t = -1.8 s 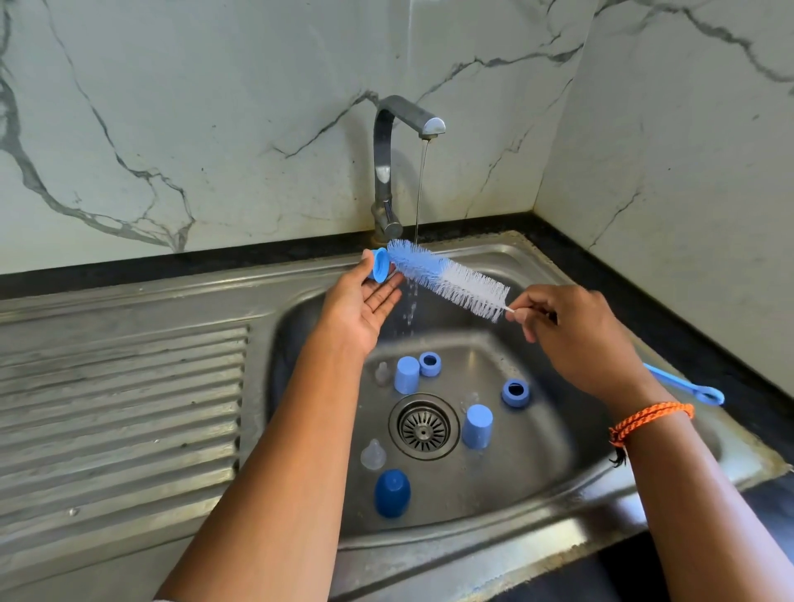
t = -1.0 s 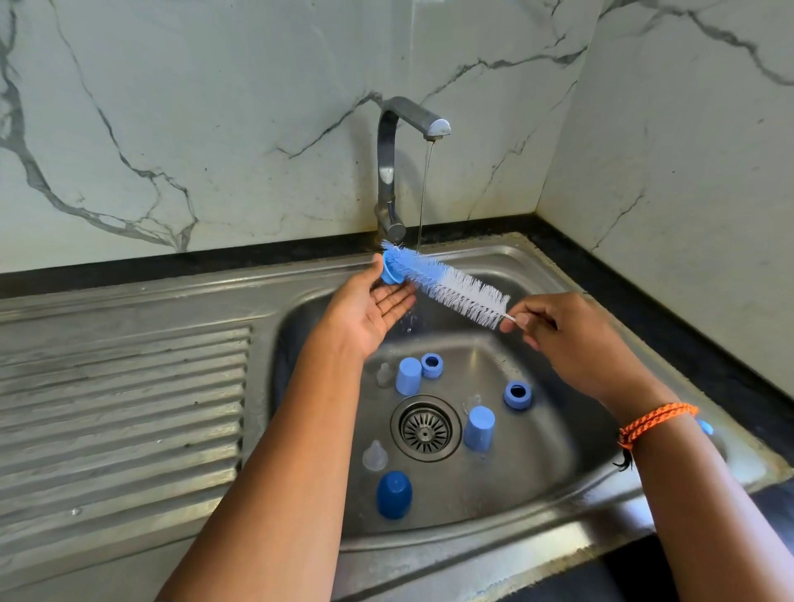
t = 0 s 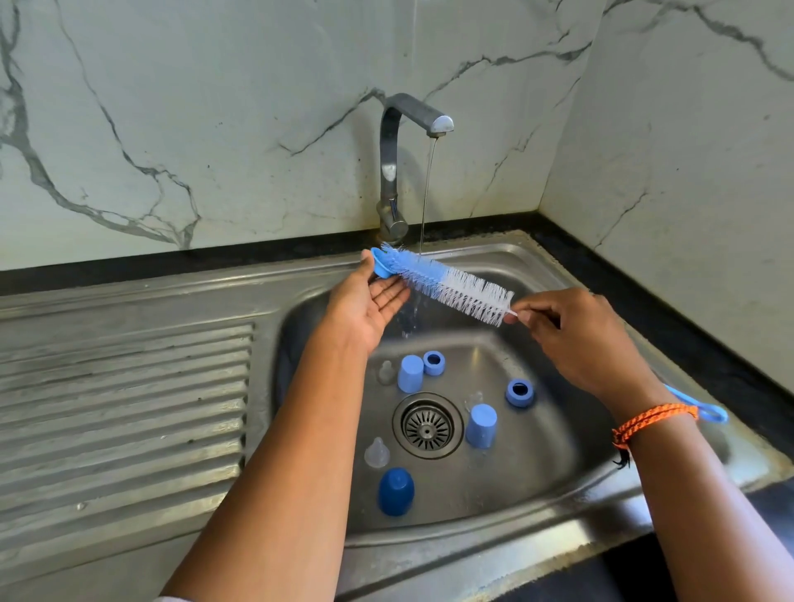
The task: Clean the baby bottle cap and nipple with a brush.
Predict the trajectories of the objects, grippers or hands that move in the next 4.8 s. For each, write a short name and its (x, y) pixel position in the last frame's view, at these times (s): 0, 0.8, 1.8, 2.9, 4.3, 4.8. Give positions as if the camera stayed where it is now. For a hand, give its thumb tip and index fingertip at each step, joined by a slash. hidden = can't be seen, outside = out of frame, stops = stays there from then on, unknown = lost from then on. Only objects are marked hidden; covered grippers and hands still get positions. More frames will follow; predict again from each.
blue and white bottle brush: (471, 294) (477, 285) (493, 279) (437, 328) (417, 289) (461, 285)
bright blue bottle collar ring: (382, 263) (395, 269) (402, 269) (264, 271) (40, 366) (40, 366)
left hand: (375, 254)/(392, 264) (387, 259)/(403, 271) (418, 275)/(410, 258) (274, 277)/(254, 269) (300, 299)/(305, 294) (425, 359)/(427, 352)
right hand: (527, 312)/(507, 316) (529, 303)/(513, 293) (550, 302)/(533, 296) (497, 342)/(478, 341) (480, 320)/(468, 333) (523, 313)/(509, 319)

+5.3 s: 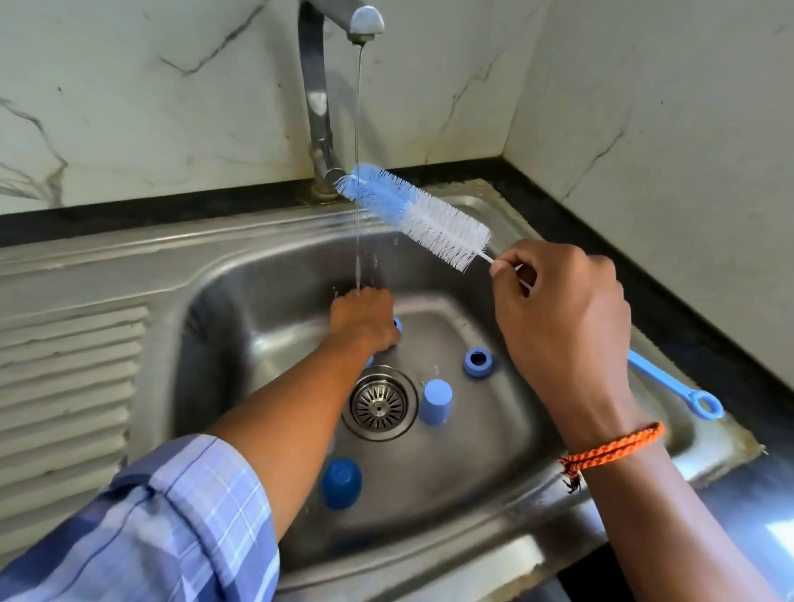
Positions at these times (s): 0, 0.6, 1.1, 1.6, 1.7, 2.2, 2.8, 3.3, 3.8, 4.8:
blue and white bottle brush: (439, 227) (461, 218) (421, 250) (428, 242) (424, 241) (435, 242) (432, 249) (432, 241) (430, 249) (438, 254)
light blue bottle screw ring: (396, 326) (408, 250) (319, 222) (347, 234) (338, 230) (348, 229) (353, 246) (351, 237) (338, 238) (348, 236)
left hand: (392, 332)/(384, 310) (410, 251)/(412, 233) (312, 232)/(322, 219) (348, 230)/(353, 228) (342, 228)/(345, 225) (348, 247)/(361, 242) (342, 230)/(366, 251) (331, 258)/(355, 237) (335, 235)/(350, 247) (338, 235)/(359, 233)
right hand: (520, 273)/(509, 281) (530, 260)/(521, 267) (497, 281)/(473, 265) (502, 277)/(481, 263) (500, 277)/(482, 263) (505, 275)/(486, 260) (501, 279)/(481, 267) (503, 277)/(482, 263) (498, 280)/(478, 268) (506, 289)/(485, 273)

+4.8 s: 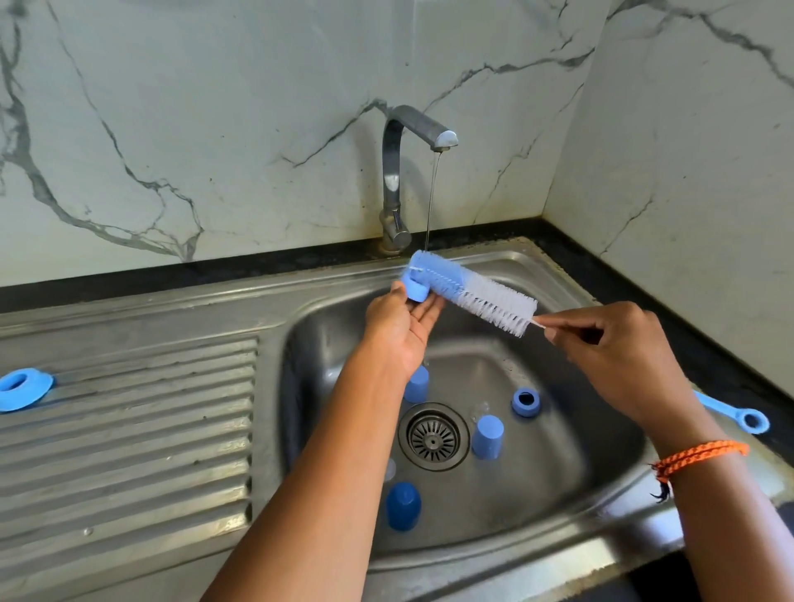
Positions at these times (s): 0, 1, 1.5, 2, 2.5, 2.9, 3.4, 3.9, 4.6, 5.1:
blue and white bottle brush: (494, 302) (481, 306) (474, 300) (478, 296) (482, 296) (480, 294) (484, 297) (489, 293) (466, 308) (504, 307)
light blue bottle screw ring: (414, 285) (407, 287) (428, 295) (431, 291) (428, 290) (430, 290) (430, 289) (409, 290) (402, 292) (402, 280)
left hand: (406, 285)/(423, 283) (400, 284)/(414, 282) (416, 289)/(430, 287) (419, 286)/(434, 284) (417, 284)/(430, 282) (417, 283)/(433, 285) (419, 280)/(434, 285) (402, 283)/(408, 281) stops
right hand: (553, 332)/(535, 318) (544, 336)/(535, 338) (537, 332)/(525, 328) (542, 327)/(531, 321) (549, 325)/(540, 317) (548, 327)/(536, 318) (551, 328)/(539, 320) (552, 324)/(541, 318) (533, 339)/(519, 332) (576, 334)/(562, 328)

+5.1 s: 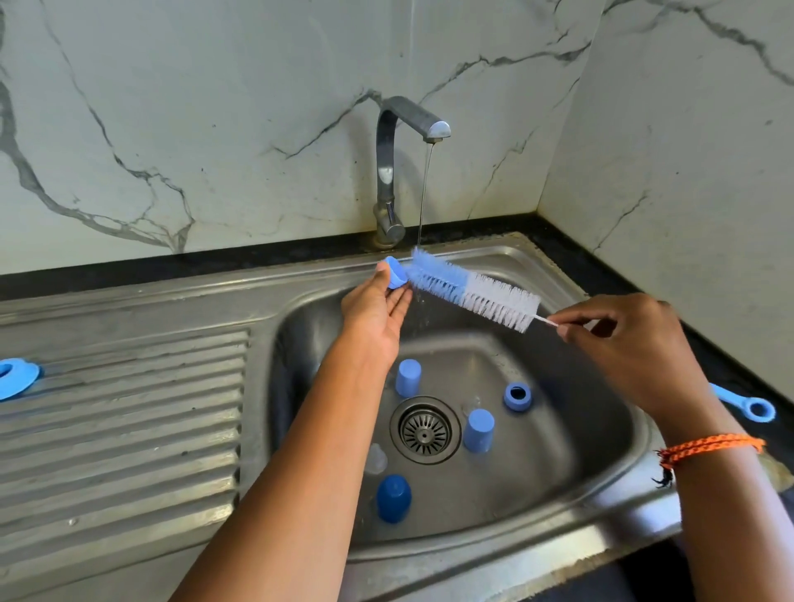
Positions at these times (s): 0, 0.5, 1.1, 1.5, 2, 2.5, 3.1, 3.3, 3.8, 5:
blue and white bottle brush: (496, 300) (477, 302) (476, 316) (483, 317) (502, 309) (496, 302) (494, 304) (496, 296) (497, 304) (486, 292)
light blue bottle screw ring: (395, 273) (392, 285) (393, 283) (401, 292) (397, 286) (402, 286) (400, 288) (404, 285) (405, 283) (412, 280)
left hand: (391, 268)/(397, 272) (391, 257)/(389, 285) (392, 266)/(393, 280) (391, 285)/(401, 292) (387, 297)/(398, 274) (394, 284)/(401, 288) (390, 283)/(396, 288) (393, 281)/(399, 286) (397, 282)/(399, 287) (399, 283)/(405, 280)
right hand: (567, 328)/(553, 322) (554, 321)/(541, 315) (541, 332)/(531, 334) (555, 336)/(540, 346) (585, 325)/(556, 319) (577, 317)/(544, 300) (579, 314)/(547, 298) (571, 314)/(544, 301) (570, 322)/(544, 313) (551, 321)/(536, 307)

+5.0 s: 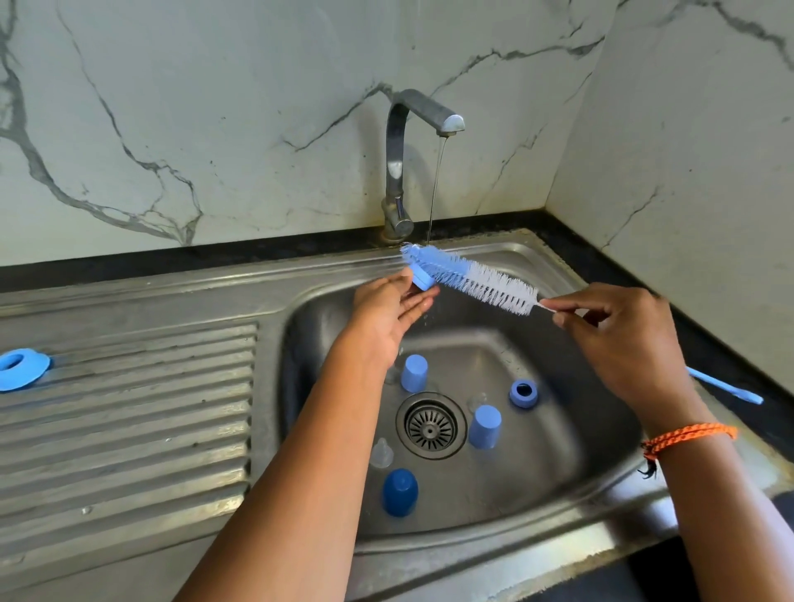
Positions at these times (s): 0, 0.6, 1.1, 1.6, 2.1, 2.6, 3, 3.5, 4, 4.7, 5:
blue and white bottle brush: (496, 288) (489, 307) (486, 301) (487, 289) (493, 288) (495, 298) (491, 301) (487, 304) (478, 306) (478, 302) (493, 307)
light blue bottle screw ring: (421, 276) (401, 275) (401, 272) (401, 277) (409, 268) (400, 267) (393, 272) (396, 285) (394, 282) (391, 279) (364, 281)
left hand: (408, 278)/(413, 275) (392, 272)/(406, 266) (395, 262)/(402, 266) (422, 285)/(403, 265) (405, 277)/(405, 265) (398, 270)/(396, 266) (387, 266)/(394, 263) (390, 271)/(400, 273) (387, 269)/(396, 269) (384, 269)/(392, 254) (348, 275)/(361, 261)
right hand: (562, 318)/(546, 304) (559, 331)/(540, 318) (551, 330)/(536, 317) (554, 318)/(536, 305) (564, 317)/(544, 306) (560, 325)/(542, 314) (559, 327)/(542, 316) (561, 325)/(537, 316) (554, 327)/(526, 318) (545, 326)/(527, 315) (560, 325)/(544, 316)

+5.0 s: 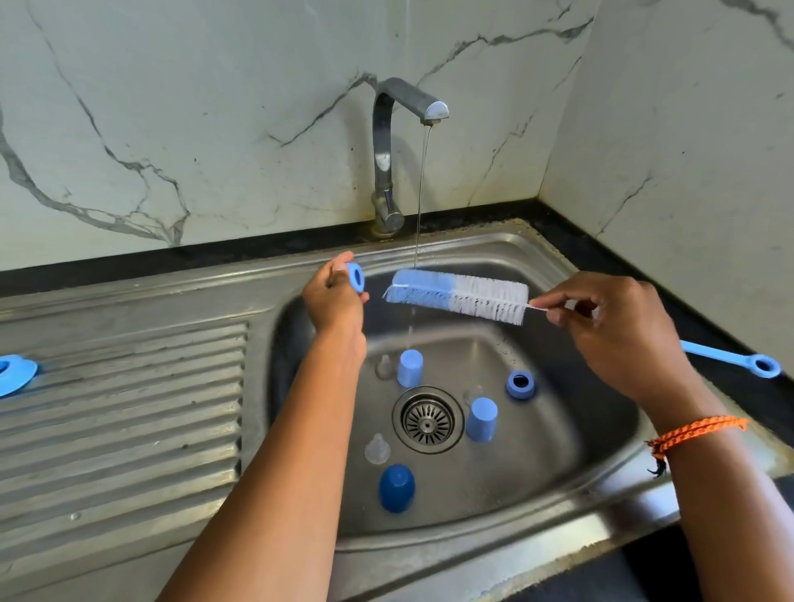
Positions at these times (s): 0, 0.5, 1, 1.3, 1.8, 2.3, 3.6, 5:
blue and white bottle brush: (484, 298) (444, 302) (273, 322) (228, 339) (287, 308) (445, 300) (505, 255) (466, 264)
light blue bottle screw ring: (355, 277) (325, 258) (27, 369) outside outside outside hidden hidden
light blue bottle screw ring: (521, 384) (521, 384) (521, 384) (521, 384) (521, 384) (521, 384) (451, 273) (407, 254)
left hand: (338, 271)/(351, 256) (338, 250)/(306, 255) (28, 361)/(12, 361) outside (40, 340)/(51, 340) (384, 324)/(394, 331) (453, 263)/(454, 275) (391, 265)/(404, 256)
right hand: (552, 315)/(536, 306) (510, 324)/(488, 311) (355, 339)/(330, 334) (308, 357)/(284, 352) (356, 334)/(343, 335) (499, 328)/(494, 328) (572, 302)/(556, 297) (515, 300)/(513, 305)

